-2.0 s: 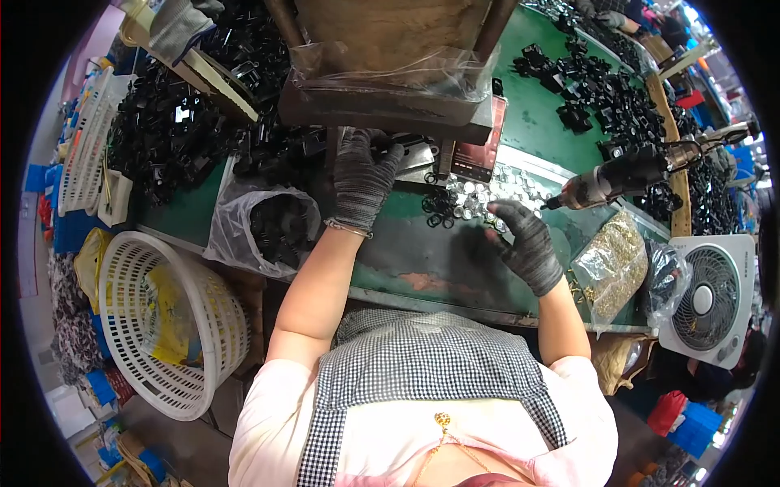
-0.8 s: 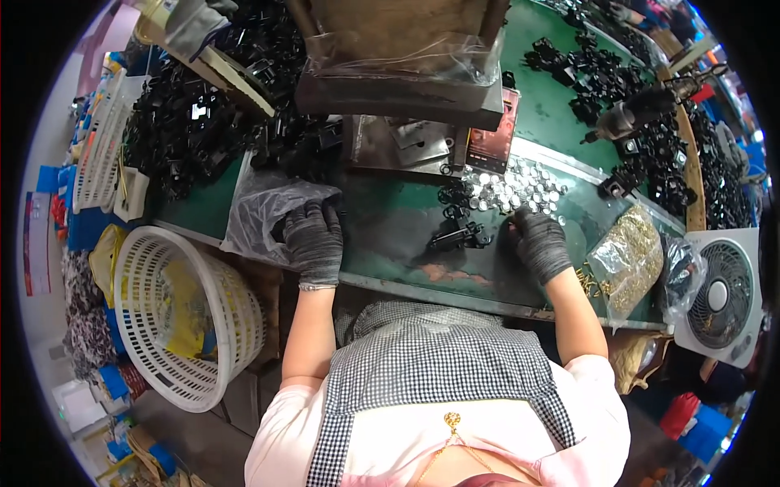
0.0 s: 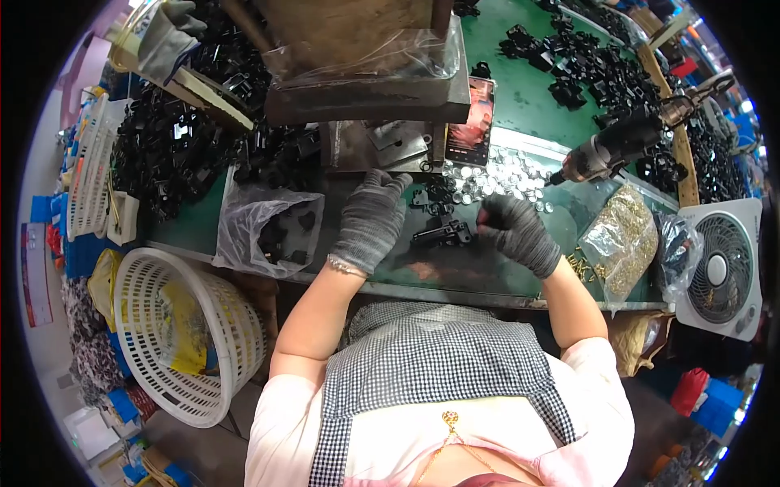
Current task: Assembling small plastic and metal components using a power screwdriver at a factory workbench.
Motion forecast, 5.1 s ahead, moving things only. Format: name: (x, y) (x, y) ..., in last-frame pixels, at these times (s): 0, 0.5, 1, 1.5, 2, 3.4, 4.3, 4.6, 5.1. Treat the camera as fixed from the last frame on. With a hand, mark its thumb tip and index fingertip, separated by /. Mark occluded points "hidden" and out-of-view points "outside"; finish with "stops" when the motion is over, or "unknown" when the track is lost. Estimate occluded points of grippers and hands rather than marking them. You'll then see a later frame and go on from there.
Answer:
black power screwdriver: (612, 144) (612, 144) (600, 92) (606, 153) (600, 153) (608, 137) stops
black plastic latch assembly: (442, 233) (458, 228) (494, 227) (475, 230) (499, 234) hidden hidden hidden hidden
black plastic latch assembly: hidden hidden hidden hidden hidden hidden (429, 256) (429, 222) (430, 219)
left hand: (404, 202)/(399, 190) (455, 237)/(452, 225) (495, 224)/(497, 210) (473, 229)/(470, 210) (495, 228)/(500, 213) (303, 183)/(284, 165) (422, 278)/(418, 254) (426, 246)/(416, 227) (422, 241)/(413, 221)
right hand: (479, 229)/(482, 223) (465, 229)/(461, 217) (580, 89)/(586, 71) (585, 173)/(564, 137) (574, 172)/(559, 138) (517, 208)/(513, 197) (452, 213)/(450, 206) (450, 218)/(445, 211) (447, 222)/(435, 211)

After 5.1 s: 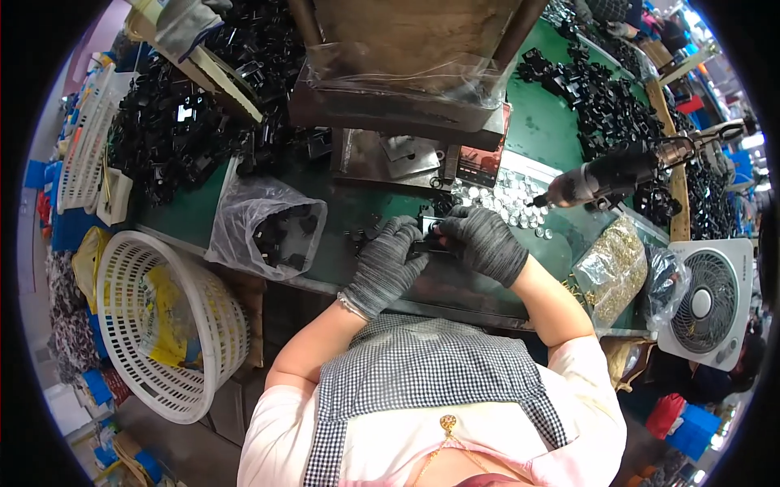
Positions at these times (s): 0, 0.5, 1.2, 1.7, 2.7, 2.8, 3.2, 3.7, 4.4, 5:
black power screwdriver: (612, 174) (612, 174) (612, 174) (612, 174) (612, 174) (612, 174) (612, 174) (608, 173) (596, 218) (575, 213)
black plastic latch assembly: (433, 235) (394, 155) (428, 183) (471, 265) (471, 285) (469, 286) (468, 289) (467, 290) (494, 273) (493, 273)
left hand: (423, 257)/(416, 236) (411, 162)/(396, 143) (426, 191)/(419, 176) (437, 212)/(431, 193) (479, 267)/(485, 261) (478, 273)/(484, 265) (478, 280)/(482, 265) (471, 292)/(477, 275) (490, 267)/(497, 256) (488, 268)/(497, 255)
right hand: (449, 240)/(439, 228) (427, 206)/(419, 149) (581, 292)/(589, 285) (544, 279)/(548, 271) (490, 282)/(485, 271) (488, 285)/(484, 275) (505, 265)/(510, 253) (586, 183)/(588, 145) (555, 241)/(547, 206) (542, 232)/(535, 202)

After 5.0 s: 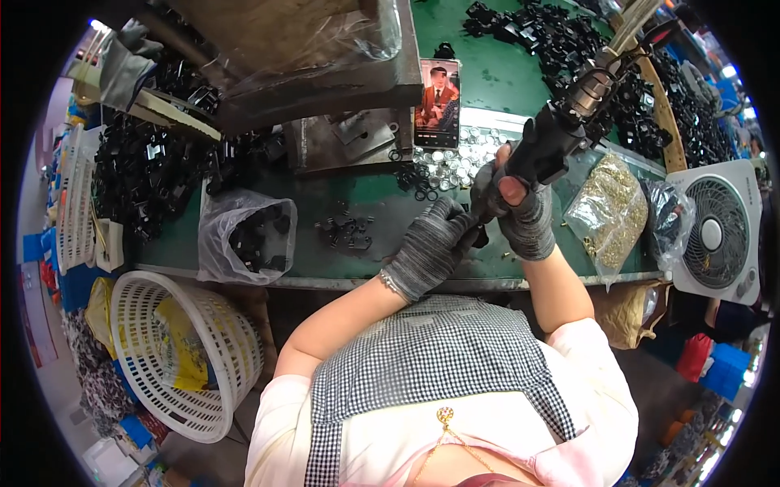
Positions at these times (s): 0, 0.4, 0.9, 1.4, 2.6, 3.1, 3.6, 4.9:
black power screwdriver: (539, 152) (539, 145) (578, 40) stops
black plastic latch assembly: hidden hidden hidden hidden (406, 225) (406, 209) (358, 140) (427, 219)
left hand: (469, 232)/(475, 216) (471, 232)/(473, 211) (339, 199)/(329, 182) (283, 169)/(278, 136) (399, 247)/(389, 217) (392, 229)/(385, 208) (363, 145)/(349, 131) (338, 189)/(326, 172)
right hand: (503, 179)/(497, 151) (517, 189)/(494, 152) (523, 154)/(520, 119) (484, 167)/(468, 136) (428, 201)/(427, 194) (416, 204)/(403, 190) (393, 182)/(367, 122) (498, 219)/(486, 211)

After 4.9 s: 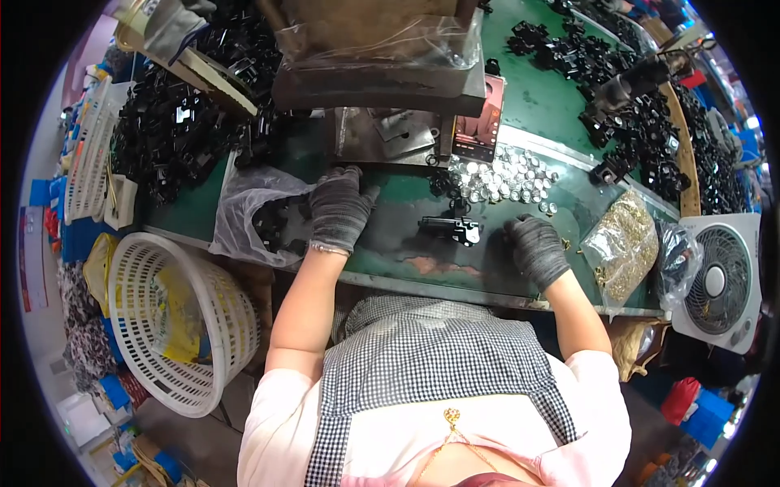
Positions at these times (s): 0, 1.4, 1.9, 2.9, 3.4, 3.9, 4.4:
black power screwdriver: (631, 85) (605, 144) (591, 169) (610, 154) stops
black plastic latch assembly: (451, 228) (502, 236) (504, 240) hidden hidden hidden hidden
black plastic latch assembly: hidden hidden hidden hidden (423, 221) (424, 212) (388, 131)
left hand: (370, 184)/(360, 166) (497, 232)/(508, 213) (498, 233)/(514, 215) (262, 145)/(246, 137) (417, 236)/(411, 211) (413, 230)/(408, 208) (400, 136)/(383, 121)
right hand: (519, 238)/(508, 229) (578, 152)/(580, 127) (558, 185)/(551, 161) (542, 219)/(545, 205) (471, 217)/(469, 210) (435, 210)/(431, 195) (430, 178)/(427, 121)

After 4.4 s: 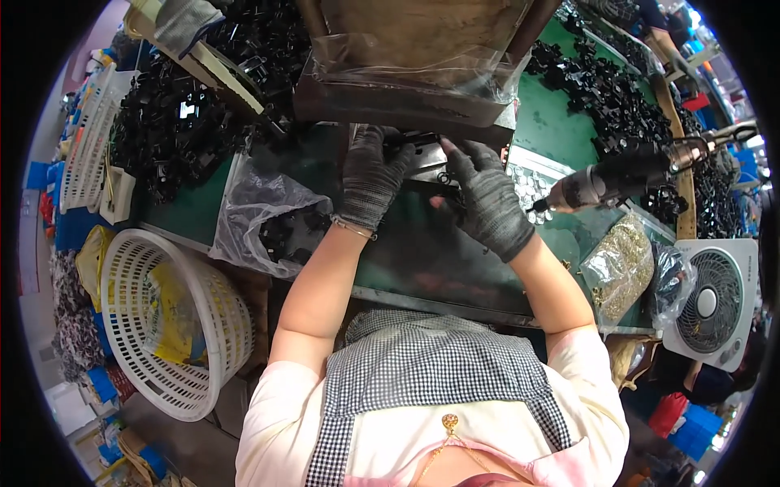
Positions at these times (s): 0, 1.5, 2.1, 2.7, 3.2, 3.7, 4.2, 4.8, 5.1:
black power screwdriver: (619, 177) (619, 177) (619, 177) (619, 177) (620, 185) (590, 200) (587, 198) (608, 190) (608, 190)
black plastic latch assembly: (401, 144) (488, 260) (488, 257) (491, 259) (496, 265) (509, 259) (509, 259) (494, 250) (492, 259)
left hand: (413, 150)/(397, 133) (470, 261)/(479, 243) (478, 265)/(481, 253) (482, 262)/(484, 250) (490, 258)/(498, 244) (496, 255)/(510, 243) (497, 258)/(512, 244) (337, 105)/(326, 95) (313, 113)/(300, 87)
right hand: (441, 195)/(444, 138) (502, 259)/(505, 252) (497, 260)/(497, 252) (506, 260)/(509, 254) (604, 188)/(615, 159) (565, 225)/(551, 194) (560, 217)/(548, 192) (499, 262)/(506, 221) (502, 276)/(502, 246)

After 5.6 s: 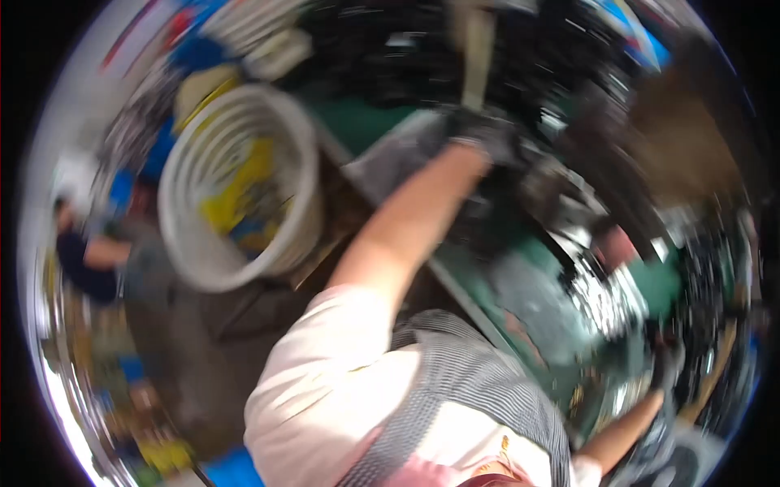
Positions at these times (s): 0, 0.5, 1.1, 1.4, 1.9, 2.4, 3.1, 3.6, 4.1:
black power screwdriver: hidden hidden (683, 294) (672, 335) (650, 342) (640, 348) (634, 344) (636, 333) (647, 321)
black plastic latch assembly: hidden hidden hidden hidden (584, 338) (568, 350) (566, 357) (575, 351) hidden
left hand: (523, 164)/(511, 138) (578, 314)/(580, 294) (581, 345)/(585, 333) (581, 349)/(584, 339) (577, 350)/(581, 344) (570, 356)/(583, 349) (570, 354)/(579, 346) (586, 354)/(608, 332) (597, 332)/(612, 303)
right hand: (658, 331)/(660, 333) (594, 345)/(593, 336) (682, 295)/(687, 282) (657, 346)/(660, 316) (642, 349)/(645, 321) (627, 350)/(627, 325) (617, 350)/(627, 331) (572, 347)/(588, 326) (681, 304)/(690, 292)

